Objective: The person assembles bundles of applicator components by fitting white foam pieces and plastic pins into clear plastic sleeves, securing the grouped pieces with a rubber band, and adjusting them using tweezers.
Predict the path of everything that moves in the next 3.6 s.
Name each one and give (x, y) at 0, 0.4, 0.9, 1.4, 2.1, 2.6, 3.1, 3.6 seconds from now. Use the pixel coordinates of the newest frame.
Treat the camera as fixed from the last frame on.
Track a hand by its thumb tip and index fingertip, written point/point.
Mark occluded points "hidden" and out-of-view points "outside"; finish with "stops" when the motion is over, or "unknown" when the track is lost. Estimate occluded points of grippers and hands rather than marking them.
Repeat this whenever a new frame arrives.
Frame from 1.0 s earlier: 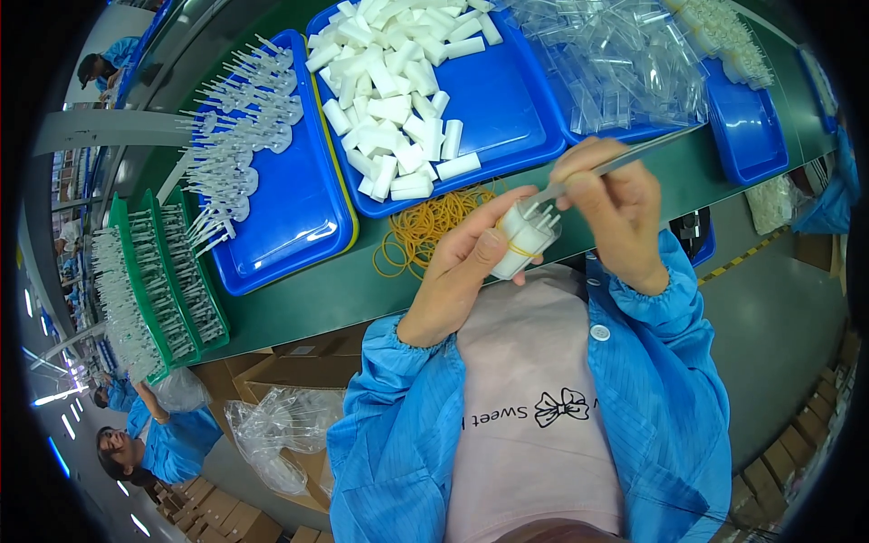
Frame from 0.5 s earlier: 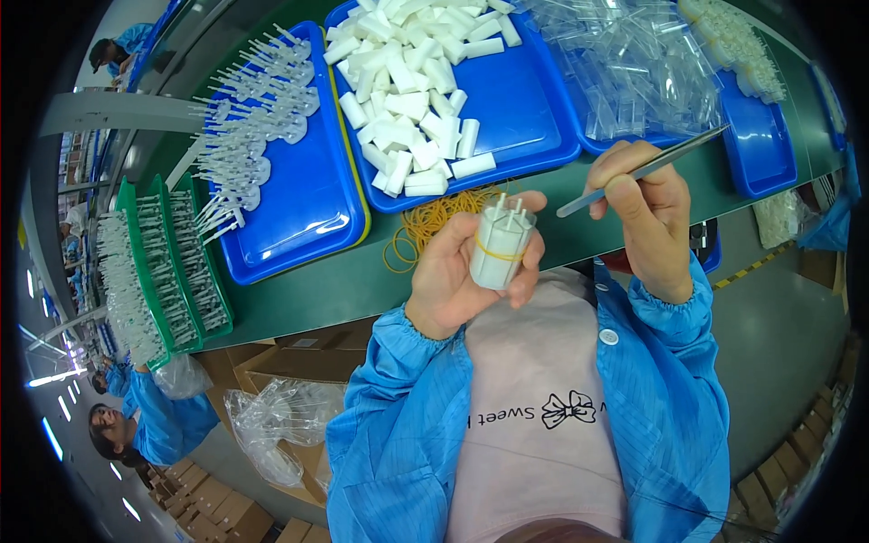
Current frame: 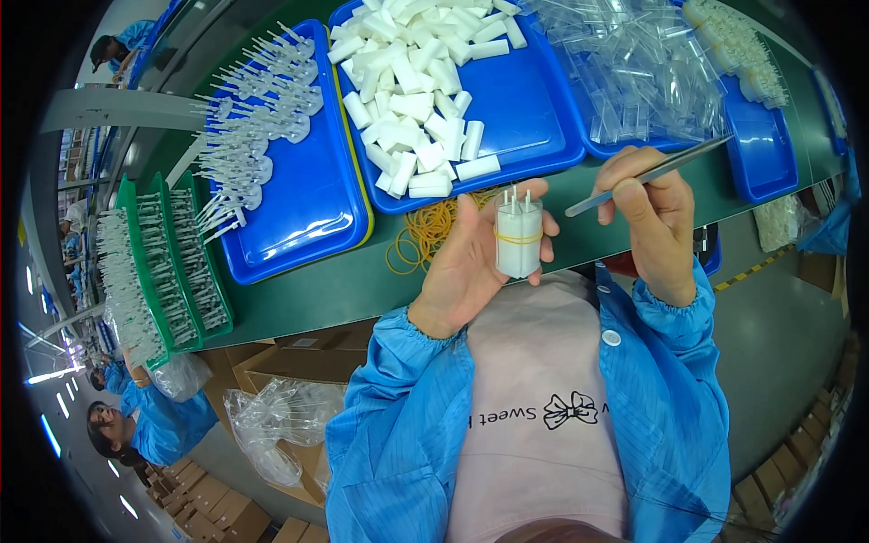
rubber-banded bundle of white applicators: (519, 236) (513, 237) (510, 230) (526, 235) (532, 235) (534, 239) (529, 242) (544, 250)
metal tweezers: (649, 175) (640, 200) (628, 178) stops
left hand: (474, 195)/(541, 188) (493, 213)/(541, 190) (489, 207)/(540, 195) (514, 233)/(536, 192) (538, 272)/(534, 207) (534, 293)/(499, 173) (501, 270)/(505, 170) (532, 297)/(502, 170)
right hand: (622, 188)/(602, 183) (637, 206)/(631, 196) (555, 283)/(559, 193) (529, 282)/(524, 185) (586, 223)/(518, 189) (540, 306)/(556, 172) (551, 282)/(545, 165) (564, 246)/(544, 204)

